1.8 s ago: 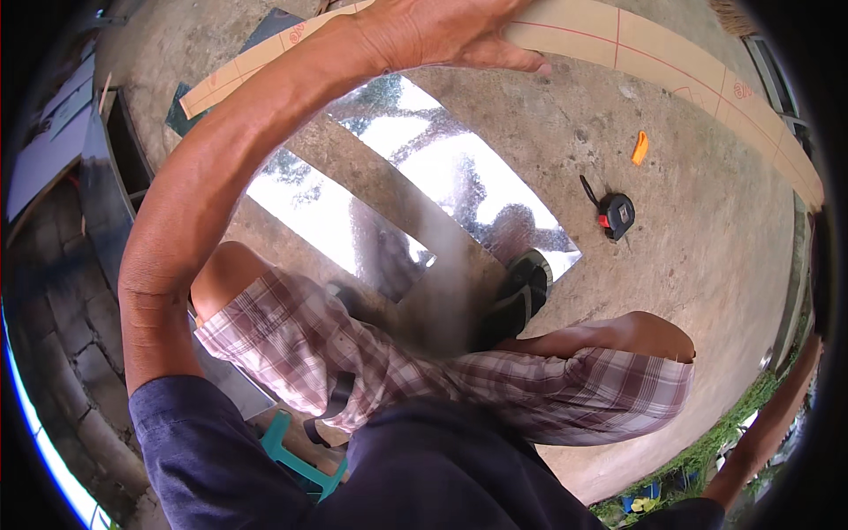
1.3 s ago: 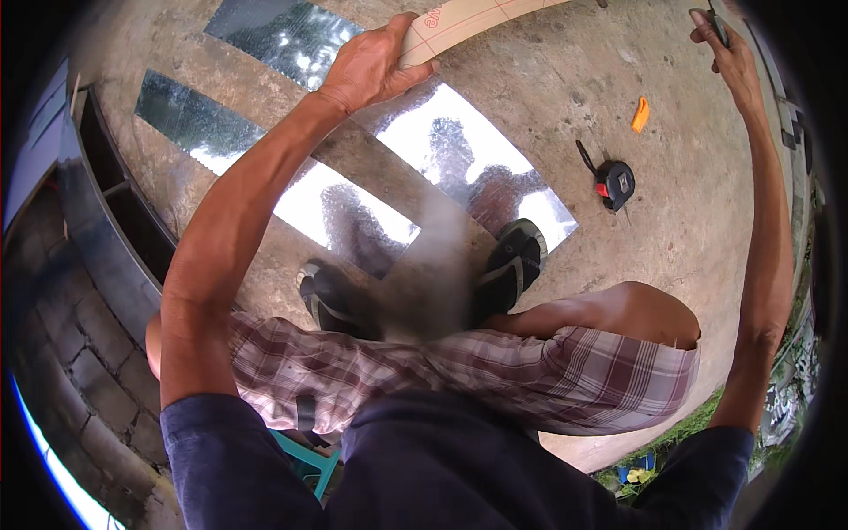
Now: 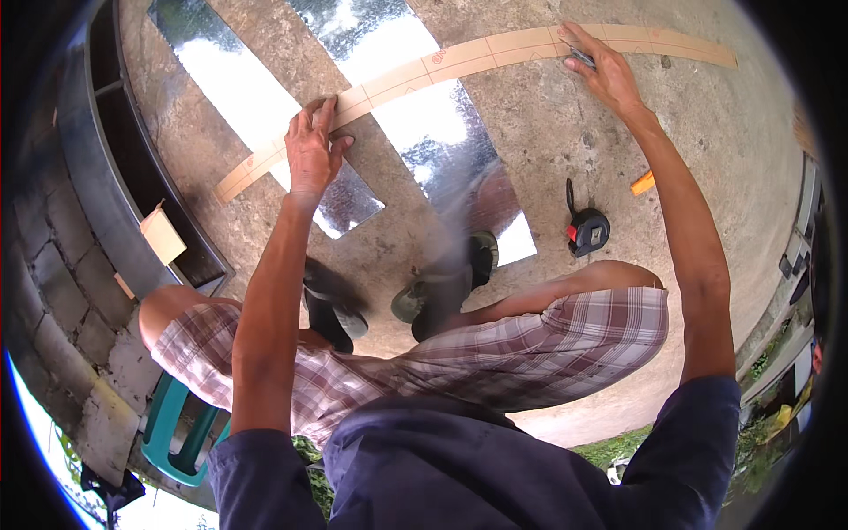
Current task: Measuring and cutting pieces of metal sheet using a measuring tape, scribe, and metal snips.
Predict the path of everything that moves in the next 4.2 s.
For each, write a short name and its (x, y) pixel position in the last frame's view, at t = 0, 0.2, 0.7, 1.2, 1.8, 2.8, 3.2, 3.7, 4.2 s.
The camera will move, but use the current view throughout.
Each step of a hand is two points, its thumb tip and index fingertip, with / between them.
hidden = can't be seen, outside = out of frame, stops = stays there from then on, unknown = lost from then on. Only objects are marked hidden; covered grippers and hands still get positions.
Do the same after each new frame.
long tan straightedge strip with red lines: (464, 58) (463, 70) (466, 87) (457, 95) (492, 83) (523, 72) (519, 70) (514, 78) (501, 87)
small metal scribe: (583, 58) (583, 48) (584, 63) (575, 69) (573, 67) (563, 55) (558, 54) (610, 97) (383, 202)
left hand: (350, 139)/(336, 99) (349, 146)/(335, 115) (359, 163)/(346, 133) (350, 172)/(338, 143) (350, 174)/(338, 148) (339, 167)/(326, 140) (181, 76)/(202, 38) (440, 41)/(507, 49) (433, 84)/(503, 80)
right hand: (568, 57)/(566, 17) (567, 57)/(561, 22) (568, 70)/(561, 37) (557, 73)/(553, 41) (566, 67)/(566, 39) (546, 56)/(562, 69) (544, 59)/(562, 68) (589, 79)/(596, 102) (383, 186)/(387, 198)

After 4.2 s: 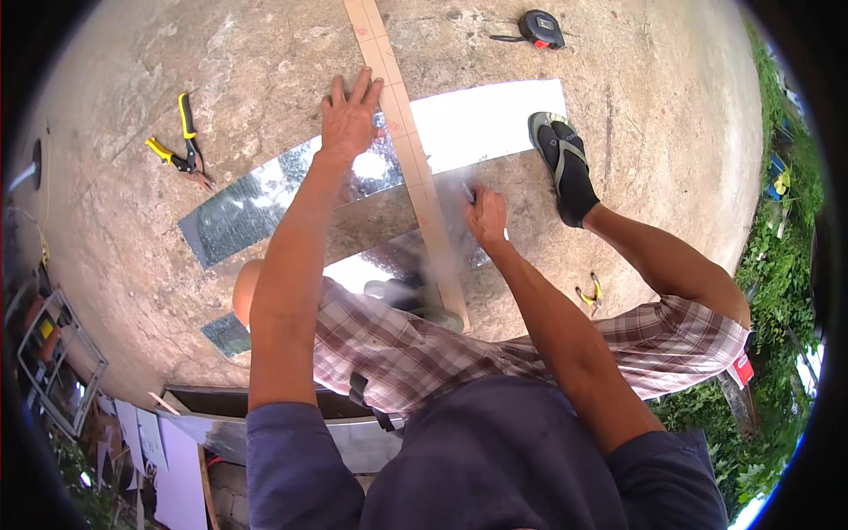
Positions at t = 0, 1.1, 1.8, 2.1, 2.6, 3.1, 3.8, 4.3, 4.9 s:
long tan straightedge strip with red lines: (387, 82) (416, 140) (410, 122) (406, 110) (410, 126) (406, 121) (401, 121) (403, 123) (408, 132)
small metal scribe: (469, 193) (404, 92) (439, 148) (411, 132) (413, 82) (455, 191) (446, 186) (446, 185) (453, 185)
left hand: (378, 132)/(380, 80) (366, 111)/(363, 75) (386, 151)/(388, 146) (406, 174)/(398, 173) (399, 140)/(383, 114) (401, 44)/(361, 25) (391, 43)/(367, 35) (391, 44)/(366, 38) (397, 43)/(371, 42)
right hand: (454, 189)/(468, 190) (398, 104)/(427, 89) (426, 158)/(445, 152) (399, 145)/(431, 130) (403, 85)/(425, 75) (444, 183)/(451, 187) (430, 177)/(447, 187) (429, 178)/(446, 189) (436, 174)/(449, 187)

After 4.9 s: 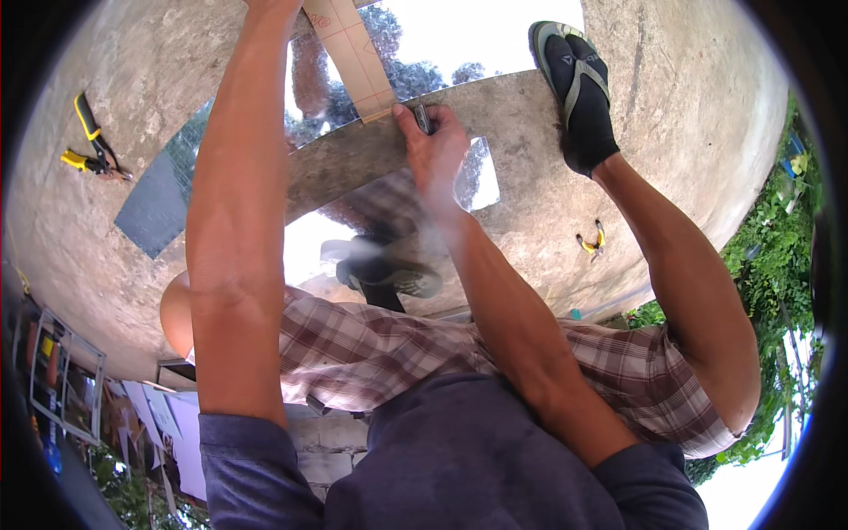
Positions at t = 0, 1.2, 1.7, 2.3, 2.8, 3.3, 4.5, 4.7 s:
long tan straightedge strip with red lines: (351, 56) (335, 59) (335, 59) (337, 62) (337, 67) (339, 63) stops
small metal scribe: (423, 119) (408, 119) (409, 116) (408, 115) (413, 117) (412, 116) (406, 128) (398, 127)
left hand: outside outside outside outside outside (336, 83)/(320, 76) (339, 88)/(322, 84) (346, 87)/(327, 87)
right hand: (397, 108)/(418, 122) (382, 118)/(408, 125) (383, 115)/(409, 126) (385, 112)/(410, 127) (386, 109)/(410, 126) (381, 114)/(413, 121) (385, 121)/(401, 111) (381, 123)/(396, 110)

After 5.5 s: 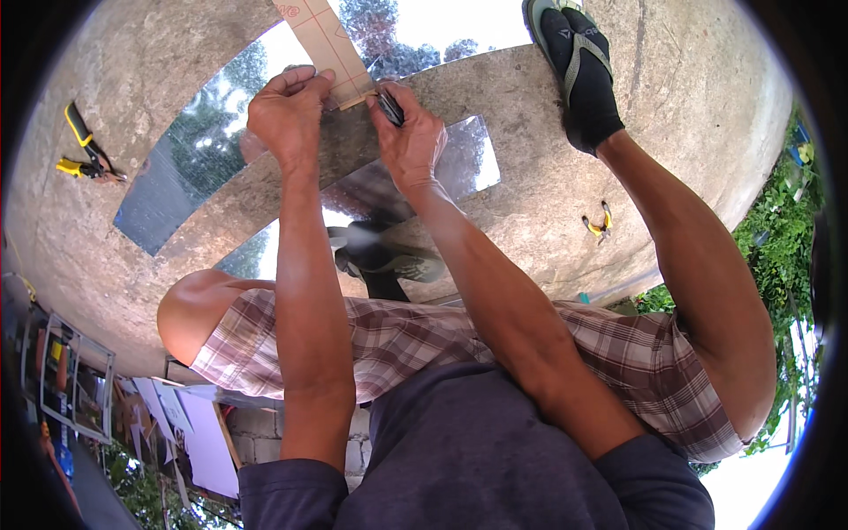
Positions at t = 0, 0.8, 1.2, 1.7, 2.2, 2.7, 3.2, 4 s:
long tan straightedge strip with red lines: (325, 45) (322, 45) (321, 45) (325, 47) (334, 38) (345, 35) (357, 24) outside
small metal scribe: (390, 106) (390, 109) (383, 116) (395, 109) (467, 62) (402, 70) (399, 66) (352, 7)
left hand: (329, 74)/(313, 73) (328, 74)/(314, 71) (331, 74)/(315, 71) (332, 73)/(317, 71) (334, 74)/(317, 76) (339, 69)/(324, 75) (344, 72)/(316, 67) (335, 71)/(312, 10)
right hand: (370, 103)/(385, 90) (378, 110)/(385, 94) (372, 115)/(380, 98) (378, 102)/(388, 105) (447, 49)/(443, 64) (376, 83)/(394, 70) (374, 86)/(400, 61) (351, 21)/(375, 17)

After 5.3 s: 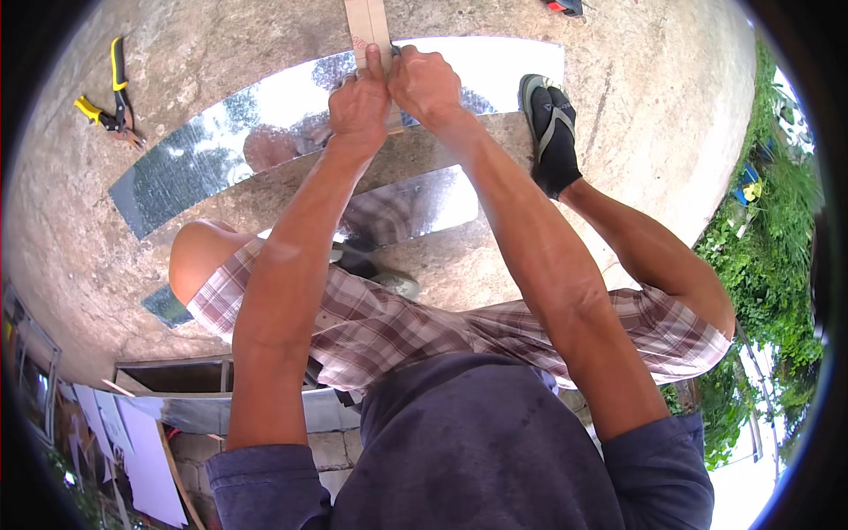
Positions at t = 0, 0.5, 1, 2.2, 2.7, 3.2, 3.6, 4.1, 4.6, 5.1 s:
long tan straightedge strip with red lines: (367, 29) (368, 13) (346, 12) (215, 28) stops
small metal scribe: (395, 52) (429, 135) (404, 91) (382, 133) (378, 136) (376, 146) (376, 146) (385, 139) (379, 146) (387, 138)
yellow and black tin snips: (117, 115) (117, 115) (117, 115) (117, 115) (133, 88) (118, 61) (401, 150) (460, 167) (458, 157) (479, 123)
left hand: (376, 94)/(369, 48) (364, 92)/(367, 40) (358, 78)/(340, 78) (160, 76)/(131, 73) (155, 85)/(137, 92) (115, 67)/(127, 55) (398, 94)/(386, 82) (380, 151)/(380, 126) (356, 146)/(342, 128) (389, 137)/(381, 124)
right hand: (393, 62)/(407, 69) (420, 148)/(429, 145) (383, 103)/(386, 96) (414, 149)/(406, 114) (419, 148)/(400, 113) (411, 105)/(424, 49) (448, 112)/(418, 64) (456, 199)/(473, 191) (477, 183)/(475, 170) (495, 140)/(499, 141)

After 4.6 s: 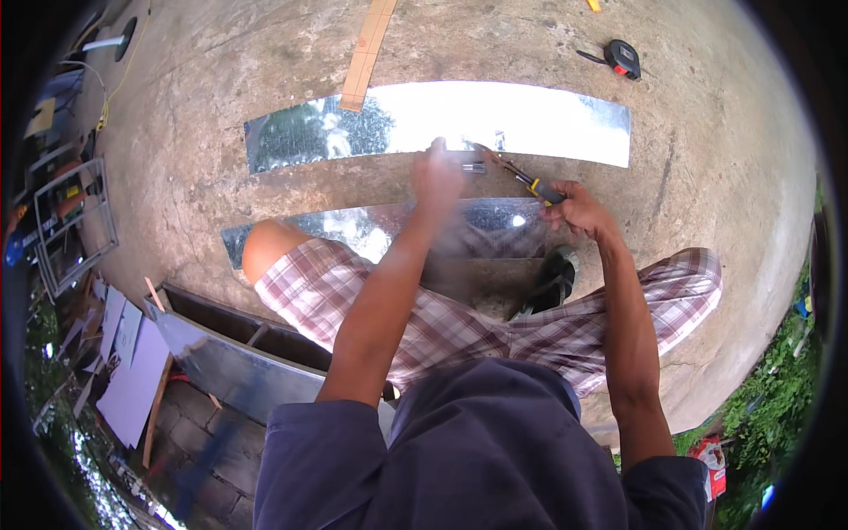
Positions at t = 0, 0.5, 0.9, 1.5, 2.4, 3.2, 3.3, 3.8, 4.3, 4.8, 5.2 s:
small metal scribe: (469, 167) (478, 162) (463, 165) (438, 171) stops
yellow and black tin snips: (527, 179) (553, 159) (555, 161) (544, 155) (520, 189) (502, 199) (502, 198) stops
wide shiny metal sheet: (437, 117) (437, 117) (437, 117) (437, 117) (437, 117) (450, 109) (453, 109) stops
left hand: (451, 161)/(443, 144) (479, 161)/(475, 150) (477, 186)/(473, 168) (518, 146)/(525, 136) (467, 158)/(463, 156) (481, 139)/(472, 143) (481, 139)/(475, 141) (482, 140)/(477, 142) stops
right hand: (542, 210)/(544, 204) (564, 180)/(570, 189) (565, 177)/(572, 182) (543, 200)/(533, 194) (513, 231)/(512, 220) (493, 242)/(493, 235) (493, 238)/(495, 232) (495, 239)/(498, 234) (496, 233)/(499, 224) stops

